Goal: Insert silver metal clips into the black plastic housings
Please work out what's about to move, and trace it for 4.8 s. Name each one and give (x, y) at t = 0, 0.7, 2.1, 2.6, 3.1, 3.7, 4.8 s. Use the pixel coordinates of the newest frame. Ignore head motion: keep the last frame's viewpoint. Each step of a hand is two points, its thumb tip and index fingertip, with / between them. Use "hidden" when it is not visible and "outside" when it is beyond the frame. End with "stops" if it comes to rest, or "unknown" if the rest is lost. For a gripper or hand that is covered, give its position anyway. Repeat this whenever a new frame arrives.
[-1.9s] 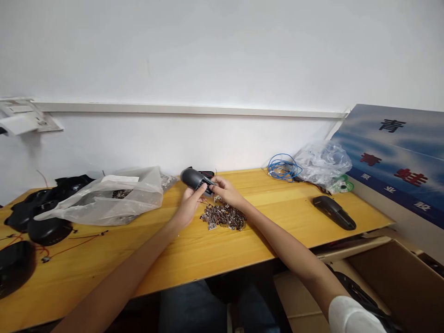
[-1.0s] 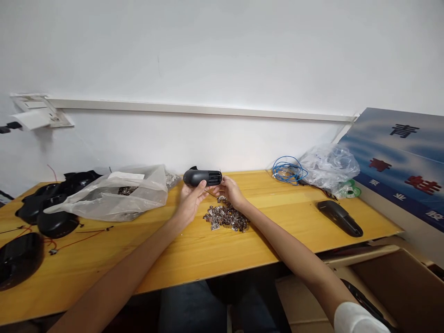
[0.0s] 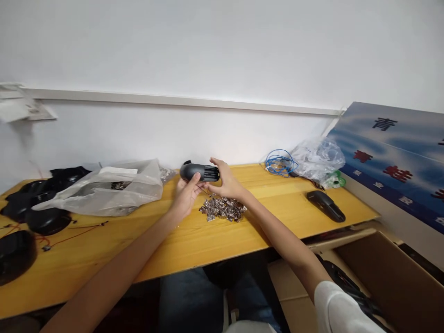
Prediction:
black plastic housing: (200, 173) (263, 167) hidden hidden hidden hidden hidden
black plastic housing: (202, 168) (202, 168) (198, 171) (213, 181) (206, 162) (186, 170) (201, 172)
left hand: (200, 174)/(197, 170) (202, 177)/(208, 183) (200, 177)/(196, 172) (212, 183)/(205, 178) (201, 172)/(199, 170) (185, 167)/(189, 174) (210, 184)/(205, 181)
right hand: (207, 185)/(210, 160) (258, 177)/(263, 165) unknown

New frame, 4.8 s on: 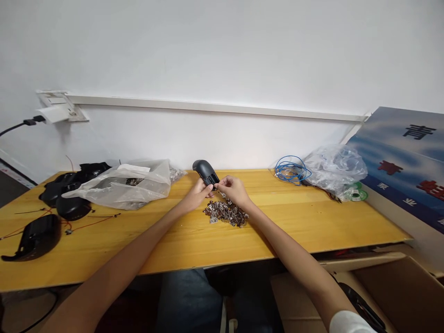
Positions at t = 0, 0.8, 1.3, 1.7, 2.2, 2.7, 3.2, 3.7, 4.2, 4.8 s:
right hand: (214, 184)/(219, 187) (213, 188)/(220, 188) (213, 188)/(223, 187) (214, 187)/(221, 188) (216, 187)/(220, 189) (215, 188)/(222, 188) (215, 189)/(220, 191) (220, 187)/(219, 187) (218, 192)/(220, 192) (217, 192)/(220, 192)

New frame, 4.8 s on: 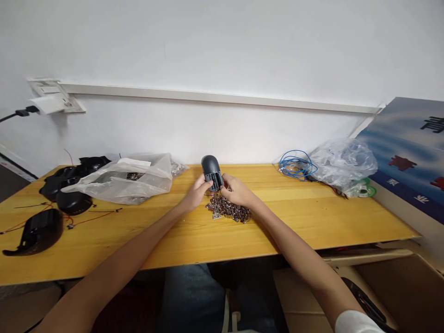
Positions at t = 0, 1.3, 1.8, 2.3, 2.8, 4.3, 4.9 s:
left hand: (216, 181)/(216, 178) (201, 165)/(199, 163) (205, 168)/(199, 163) (207, 171)/(200, 164) (208, 171)/(201, 164) (204, 173)/(209, 173) (212, 177)/(209, 169)
right hand: (220, 187)/(223, 187) (229, 172)/(225, 171) (229, 176)/(224, 168) (230, 176)/(226, 167) (229, 174)/(227, 168) (220, 179)/(219, 169) (215, 182)/(218, 174)

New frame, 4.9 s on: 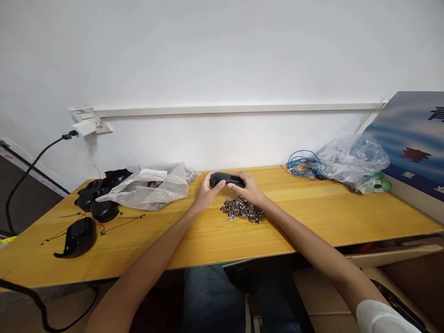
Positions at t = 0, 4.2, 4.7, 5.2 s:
right hand: (228, 185)/(229, 178) (238, 225)/(248, 191) stops

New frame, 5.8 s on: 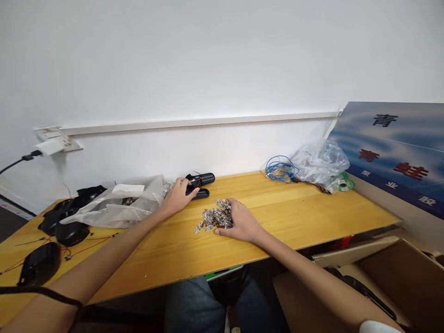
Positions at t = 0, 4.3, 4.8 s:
right hand: (216, 232)/(225, 199) (223, 226)/(229, 203) (222, 226)/(228, 203)

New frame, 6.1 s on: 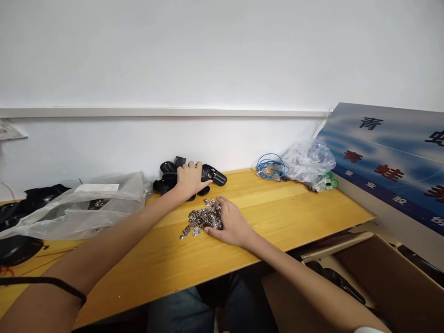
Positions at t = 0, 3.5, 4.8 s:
bunch of black plastic housings: (198, 172) (187, 177) (187, 177)
bunch of black plastic housings: hidden outside (170, 184)
left hand: (213, 178)/(199, 167) (4, 196)/outside unknown
right hand: (205, 230)/(216, 200) (195, 222)/(196, 202) (188, 232)/(193, 199)

